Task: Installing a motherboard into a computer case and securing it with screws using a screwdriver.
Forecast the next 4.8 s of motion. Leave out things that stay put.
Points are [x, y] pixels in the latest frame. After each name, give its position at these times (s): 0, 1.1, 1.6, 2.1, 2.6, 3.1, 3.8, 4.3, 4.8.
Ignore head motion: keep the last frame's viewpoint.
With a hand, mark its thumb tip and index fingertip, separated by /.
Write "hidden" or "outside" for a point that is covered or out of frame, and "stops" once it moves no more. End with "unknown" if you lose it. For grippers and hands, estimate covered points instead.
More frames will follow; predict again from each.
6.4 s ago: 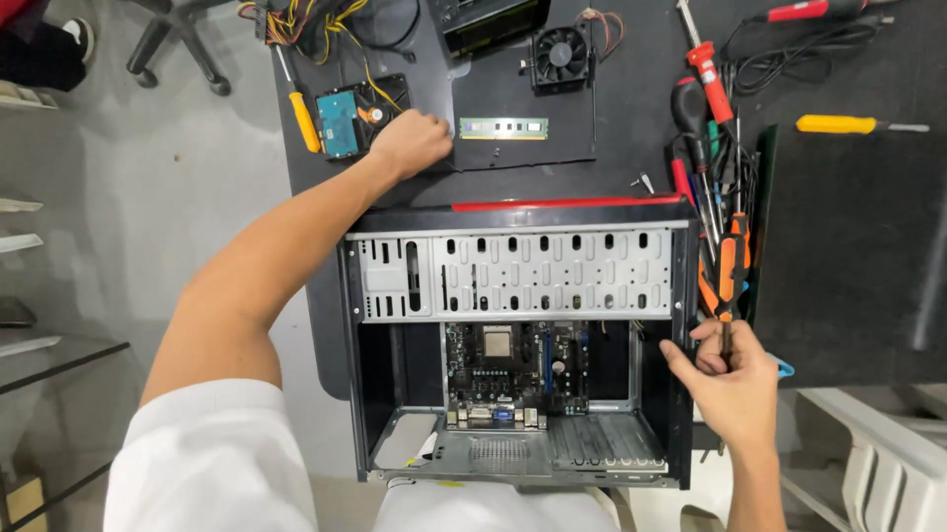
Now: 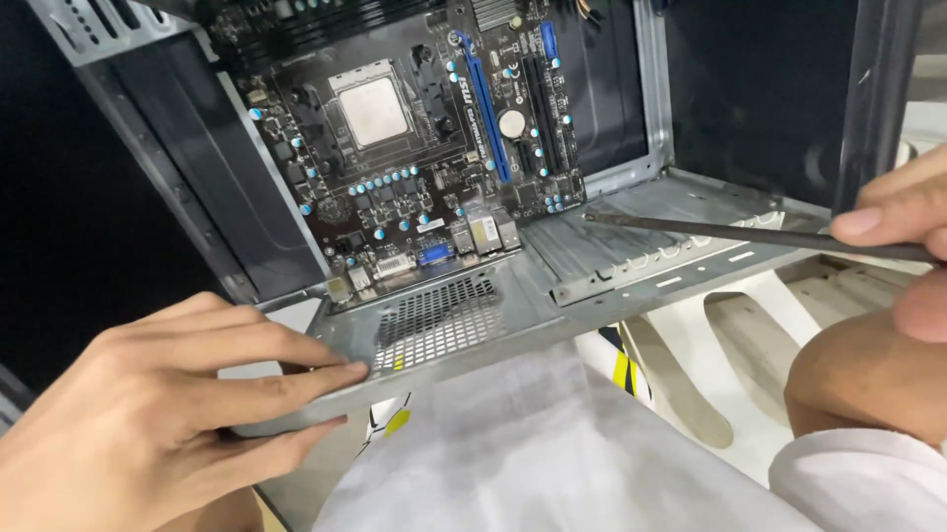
long screwdriver with orange and black handle: hidden [766, 262] [745, 253] [748, 248] [762, 258] [749, 270] [741, 280] [736, 279] [746, 277]
left hand: [336, 437]/[361, 381] [346, 424]/[377, 382] [337, 419]/[365, 390] [337, 413]/[372, 386] [333, 426]/[370, 381] [336, 420]/[375, 388] [339, 419]/[379, 381] [344, 422]/[382, 379] [344, 421]/[380, 389]

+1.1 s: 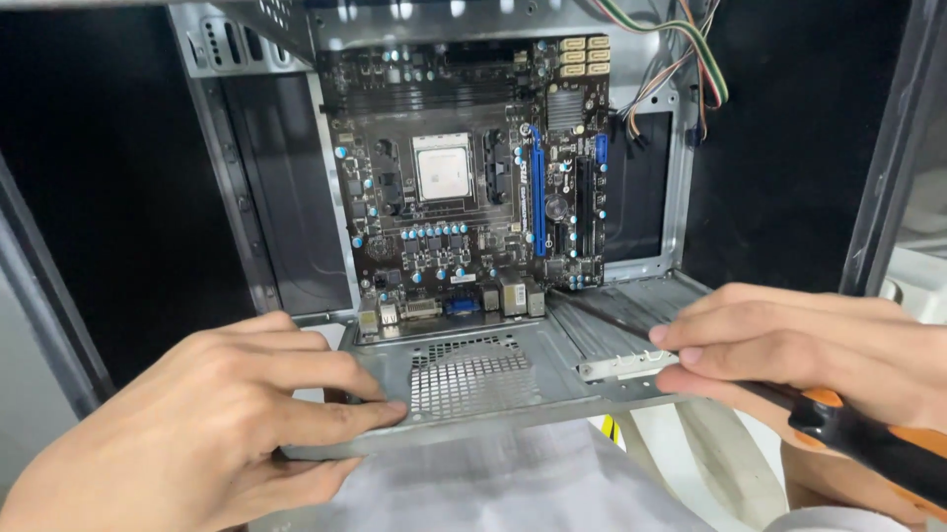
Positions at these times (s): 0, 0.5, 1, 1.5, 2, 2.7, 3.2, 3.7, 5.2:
long screwdriver with orange and black handle: [755, 389] [738, 377] [738, 371] [739, 373] [732, 385] [724, 391] [720, 389] [731, 392] [690, 338]
left hand: [365, 459]/[398, 423] [358, 454]/[385, 429] [358, 447]/[391, 426] [357, 460]/[393, 422] [359, 455]/[393, 429] [364, 454]/[398, 423] [366, 457]/[401, 421] [364, 456]/[396, 430] [730, 440]/[729, 389]
right hand: [667, 408]/[680, 366] [652, 393]/[669, 364] [660, 394]/[670, 357] [672, 378]/[659, 342] [679, 398]/[666, 370] [687, 427]/[666, 377] [718, 441]/[653, 383] [681, 428]/[654, 381] [609, 294]/[618, 306]

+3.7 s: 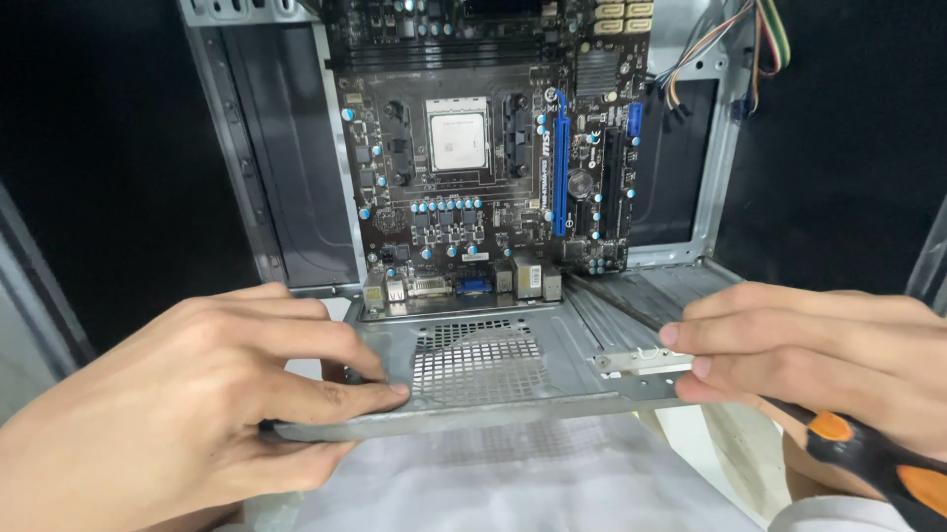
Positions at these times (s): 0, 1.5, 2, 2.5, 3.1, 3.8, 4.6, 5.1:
long screwdriver with orange and black handle: [769, 399] [733, 339] outside [832, 471] [773, 500] [768, 520] [775, 501] [729, 470]
left hand: [356, 443]/[393, 416] [784, 469]/[783, 406] outside/[796, 493] [826, 518]/[868, 451] [741, 373]/[714, 376] [735, 315]/[679, 349] [760, 394]/[743, 375] [736, 375]/[688, 382]
right hand: [706, 434]/[680, 381] [636, 282]/[646, 296] unknown

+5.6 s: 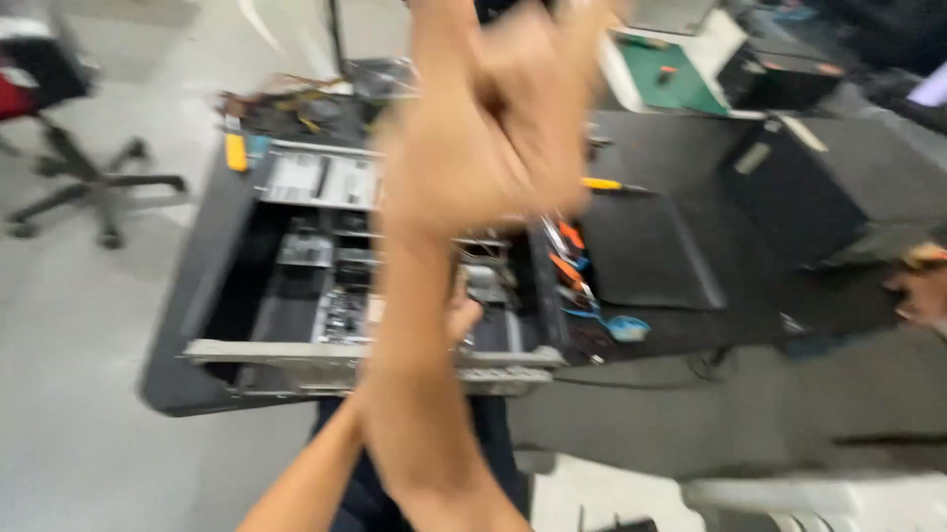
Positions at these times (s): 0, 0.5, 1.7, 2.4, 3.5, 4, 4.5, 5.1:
long screwdriver with orange and black handle: [469, 314] [458, 312] [465, 339] [494, 344] [557, 391] [627, 374] [683, 360] [647, 285]
black motherboard: [355, 313] [355, 313] [355, 313] [355, 313] [355, 313] [355, 313] [412, 318] [429, 322]
left hand: [456, 45]/[672, 42] [489, 327]/[482, 325] [488, 329]/[469, 349] [498, 344]/[472, 341] [414, 405]/[409, 383] [431, 401]/[418, 385] [437, 377]/[418, 365] [429, 372]/[429, 374]
right hand: [479, 155]/[681, 128] [432, 199]/[449, 185] [450, 262]/[460, 301] [459, 253]/[482, 303] [581, 393]/[588, 377] unknown

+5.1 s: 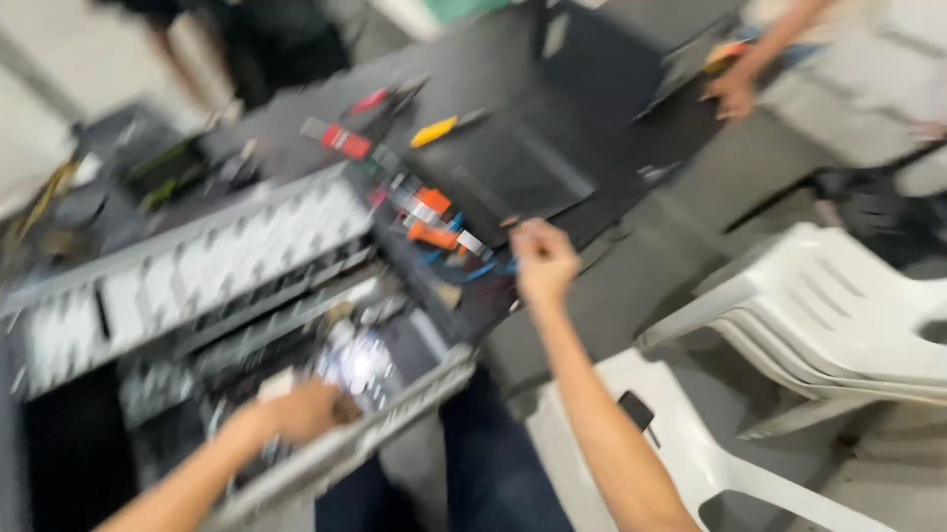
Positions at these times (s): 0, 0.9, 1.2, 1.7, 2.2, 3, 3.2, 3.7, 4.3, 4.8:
long screwdriver with orange and black handle: [506, 222] [489, 210] stops
black motherboard: [318, 387] [357, 370] [360, 395] [329, 408] [336, 400] [343, 389] [348, 387] [341, 400] stops
left hand: [347, 434]/[350, 433] [367, 401]/[367, 395] [361, 394]/[363, 394] [279, 383]/[275, 383] [274, 386]/[251, 395] [265, 385]/[265, 388] [266, 378]/[262, 386] [263, 393]/[247, 401] [268, 391]/[253, 402] [266, 386]/[256, 401]
right hand: [522, 235]/[527, 228] [529, 181]/[554, 145] [432, 180]/[465, 113] [403, 267]/[447, 235] [425, 273]/[430, 243] [397, 231]/[400, 204] [404, 231]/[394, 181] [382, 363]/[390, 352] [375, 331]/[381, 330] [377, 338]/[385, 336]

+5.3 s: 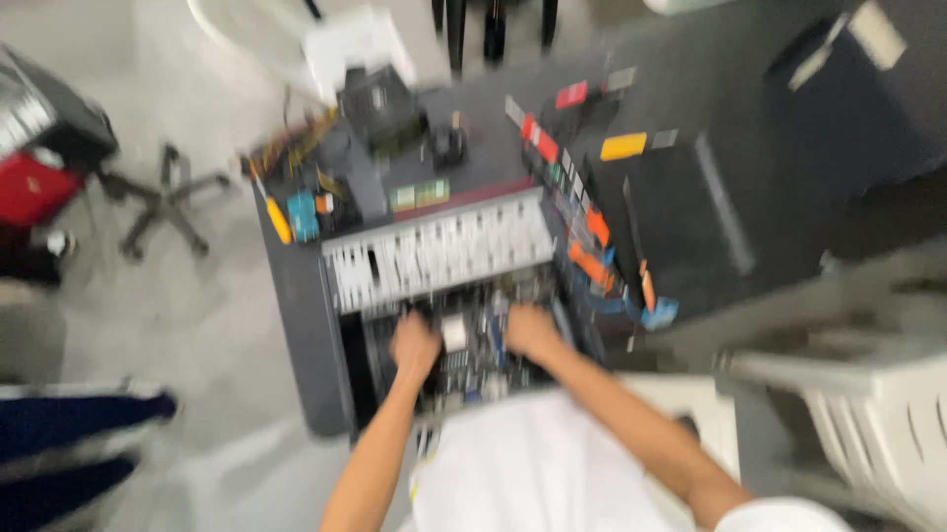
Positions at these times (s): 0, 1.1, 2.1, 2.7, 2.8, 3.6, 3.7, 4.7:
bundle of multicoloured front-panel wires: hidden [504, 305] [481, 315] [503, 306] [503, 309] [483, 330] [484, 333] [501, 333]
black case cable: hidden hidden [413, 319] [417, 327] [421, 331] [418, 351] stops
left hand: [434, 328]/[422, 329] [504, 303]/[507, 304] [427, 355]/[411, 338] [399, 367]/[399, 348] [418, 367]/[404, 346] [493, 372]/[491, 370] [488, 369]/[496, 362] [506, 349]/[517, 339]
right hand: [508, 332]/[515, 332] [509, 303]/[526, 294] [476, 313]/[468, 308] [500, 312]/[491, 311] [500, 312]/[492, 312] [480, 348]/[484, 335] [480, 348]/[488, 328] [501, 359]/[504, 355]

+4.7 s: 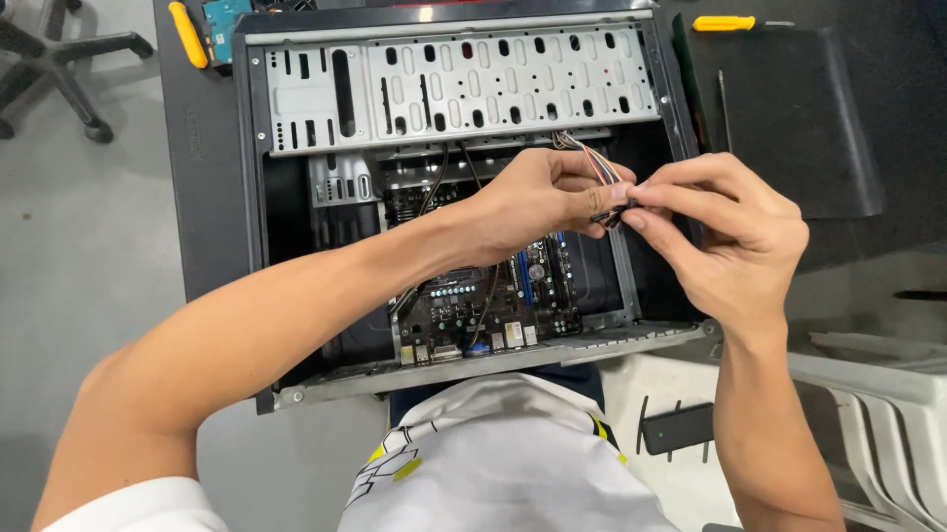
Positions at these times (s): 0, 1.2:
left hand: [627, 192]/[633, 186] [633, 182]/[605, 205]
right hand: [625, 203]/[639, 188] [636, 202]/[619, 198]

